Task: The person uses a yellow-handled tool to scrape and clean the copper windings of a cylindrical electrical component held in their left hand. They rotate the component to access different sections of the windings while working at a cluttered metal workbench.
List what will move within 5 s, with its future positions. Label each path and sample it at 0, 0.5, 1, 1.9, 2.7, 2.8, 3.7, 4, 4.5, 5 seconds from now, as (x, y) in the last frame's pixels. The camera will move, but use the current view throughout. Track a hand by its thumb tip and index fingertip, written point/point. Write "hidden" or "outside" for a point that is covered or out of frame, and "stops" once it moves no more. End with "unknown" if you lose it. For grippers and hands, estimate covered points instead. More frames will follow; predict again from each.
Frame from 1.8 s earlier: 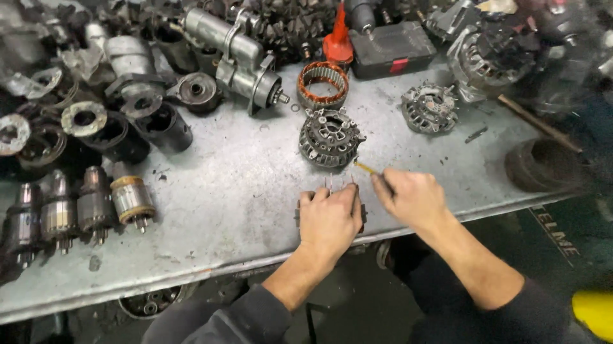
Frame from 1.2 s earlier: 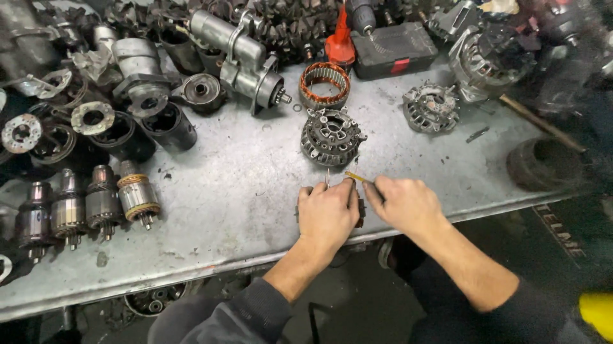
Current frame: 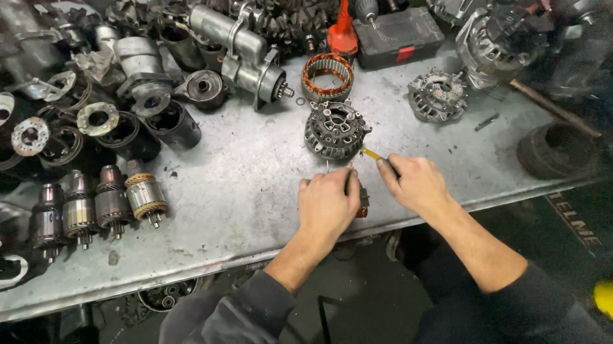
copper-wound stator ring: (345, 201) (338, 207) (345, 197) (352, 198) (351, 201) (350, 199) (322, 207) (324, 208) stops
yellow scraping blade tool: (376, 158) (361, 189) (372, 177) (377, 160) (366, 163) (369, 153) (377, 154) (376, 157) (385, 150) (363, 172)
left hand: (354, 177)/(349, 182) (348, 177)/(351, 158) (344, 165)/(342, 161) (354, 179)/(353, 173) (352, 178)/(352, 169) (352, 177)/(351, 169) (360, 181)/(349, 185) (353, 185)/(346, 186) stops
right hand: (378, 165)/(392, 171) (357, 226)/(357, 178) (362, 203)/(365, 173) (375, 163)/(393, 167) (369, 167)/(389, 172) (371, 159)/(390, 165) (381, 162)/(382, 159) (380, 165)/(379, 166) (387, 157)/(401, 165) (368, 177)/(385, 183)

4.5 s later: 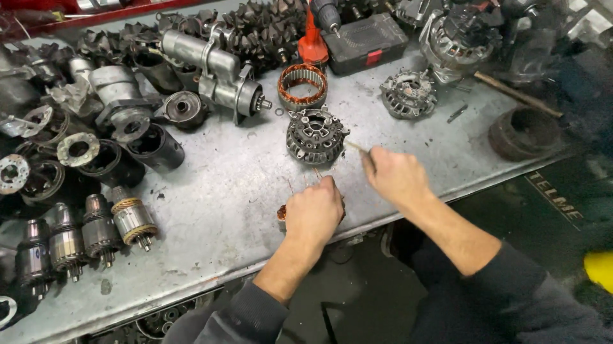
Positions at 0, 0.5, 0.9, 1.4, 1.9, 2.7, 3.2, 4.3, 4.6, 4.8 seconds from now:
copper-wound stator ring: (310, 211) (311, 213) (309, 212) (312, 214) (318, 214) (319, 212) (322, 217) (312, 202) (309, 204) (305, 205)
yellow scraping blade tool: (360, 150) (342, 174) (339, 175) (362, 150) (357, 156) (353, 149) (366, 137) (341, 164) (341, 168) (337, 178)
left hand: (335, 189)/(326, 194) (333, 190)/(326, 194) (330, 193)/(326, 194) (332, 191)/(327, 195) (329, 195)/(326, 190) (326, 194)/(323, 185) (327, 196)/(327, 187) (305, 172)/(305, 165) (306, 165)/(303, 163) (304, 159)/(301, 158)
right hand: (363, 157)/(377, 163) (347, 177)/(364, 181) (343, 179)/(361, 185) (363, 155)/(378, 164) (358, 160)/(373, 169) (354, 152)/(367, 160) (368, 141)/(379, 153) (313, 207)/(334, 186) (322, 204)/(328, 189) (322, 213)/(325, 201)

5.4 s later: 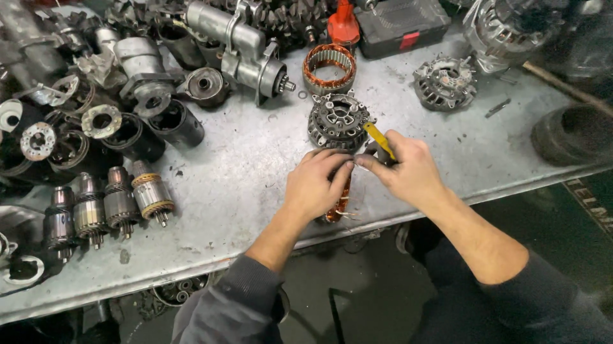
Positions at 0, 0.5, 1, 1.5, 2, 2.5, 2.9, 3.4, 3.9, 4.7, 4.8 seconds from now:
yellow scraping blade tool: (380, 140) (382, 136) (358, 143) (354, 153) (373, 136) (370, 145) (366, 131) (363, 136) (364, 133) (374, 141) (373, 136)
left hand: (349, 166)/(347, 158) (349, 167)/(352, 155) (349, 163)/(350, 154) (345, 162)/(346, 152) (345, 161)/(345, 152) (345, 163)/(344, 154) (345, 163)/(344, 154) (345, 165)/(344, 154) (343, 166)/(340, 154) (334, 162)/(328, 166) (331, 158)/(324, 158)
right hand: (357, 161)/(387, 155) (364, 162)/(374, 143) (365, 151)/(382, 150) (360, 159)/(383, 163) (377, 143)/(394, 149) (375, 153)/(396, 159) (369, 138)/(389, 146) (367, 144)/(388, 150) (368, 140)/(388, 148) (383, 144)/(376, 159) (375, 148)/(372, 160)

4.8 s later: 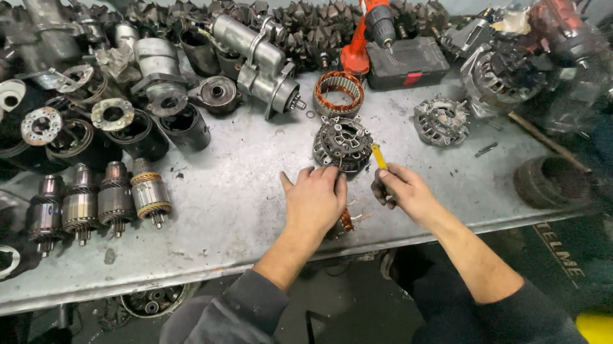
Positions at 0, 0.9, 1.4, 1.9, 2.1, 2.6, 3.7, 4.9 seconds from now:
yellow scraping blade tool: (380, 161) (358, 170) (358, 170) (358, 170) (371, 159) (406, 164) (362, 166) (364, 164)
left hand: (342, 177)/(334, 176) (352, 179)/(348, 173) stops
right hand: (382, 172)/(377, 183) (364, 175)/(381, 180) (365, 176)/(384, 179) (365, 175)/(385, 178) (374, 165)/(389, 172) (408, 157)/(395, 164) (369, 173)/(383, 177) (382, 173)/(380, 165)

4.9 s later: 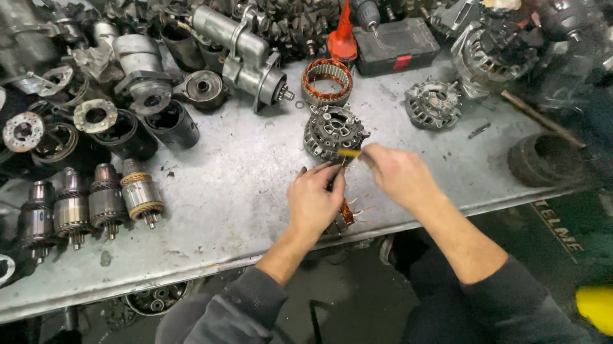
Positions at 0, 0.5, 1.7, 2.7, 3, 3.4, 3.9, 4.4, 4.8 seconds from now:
yellow scraping blade tool: (352, 153) (349, 165) (351, 167) (354, 166) (357, 157) (355, 159) (375, 154) stops
left hand: (339, 173)/(337, 167) (338, 176)/(337, 167) (343, 179)/(340, 172) (342, 179)/(340, 171) (344, 180)/(341, 171) (344, 179)/(340, 171) (346, 183)/(338, 186) (341, 180)/(340, 160) (340, 175)/(345, 160)
right hand: (371, 161)/(368, 153) (357, 172)/(372, 175) (358, 174)/(376, 178) (358, 171)/(375, 175) (361, 162)/(376, 168) (358, 164)/(376, 171) (378, 160)/(393, 167) (376, 163)/(386, 168) (375, 163)/(380, 163)

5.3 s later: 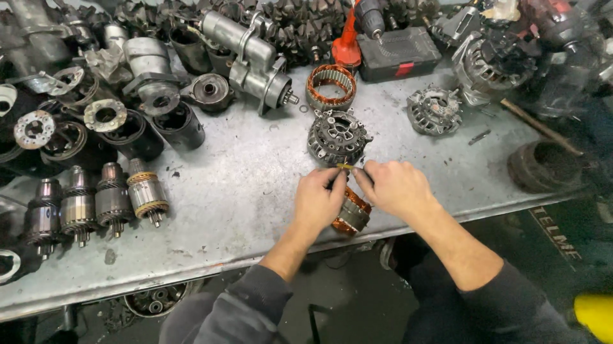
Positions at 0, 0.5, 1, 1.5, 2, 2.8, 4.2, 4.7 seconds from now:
copper-wound stator ring: (350, 211) (353, 217) (354, 212) (357, 214) (356, 211) (354, 210) (336, 206) (343, 216)
yellow scraping blade tool: (350, 167) (352, 171) (360, 169) (366, 169) (368, 164) (374, 159) (369, 168) (372, 169)
left hand: (345, 175)/(345, 170) (346, 180)/(346, 180) (344, 178)/(344, 180) (349, 182)/(348, 178) (347, 179)/(348, 176) (345, 178)/(345, 175) (336, 171)/(339, 164) (356, 189)/(356, 179)
right hand: (356, 172)/(374, 179) (358, 176)/(376, 181) (361, 173)/(379, 178) (365, 170)/(385, 178) (368, 169)/(389, 175) (367, 161)/(389, 166) (375, 173)/(377, 174) (367, 176)/(369, 175)

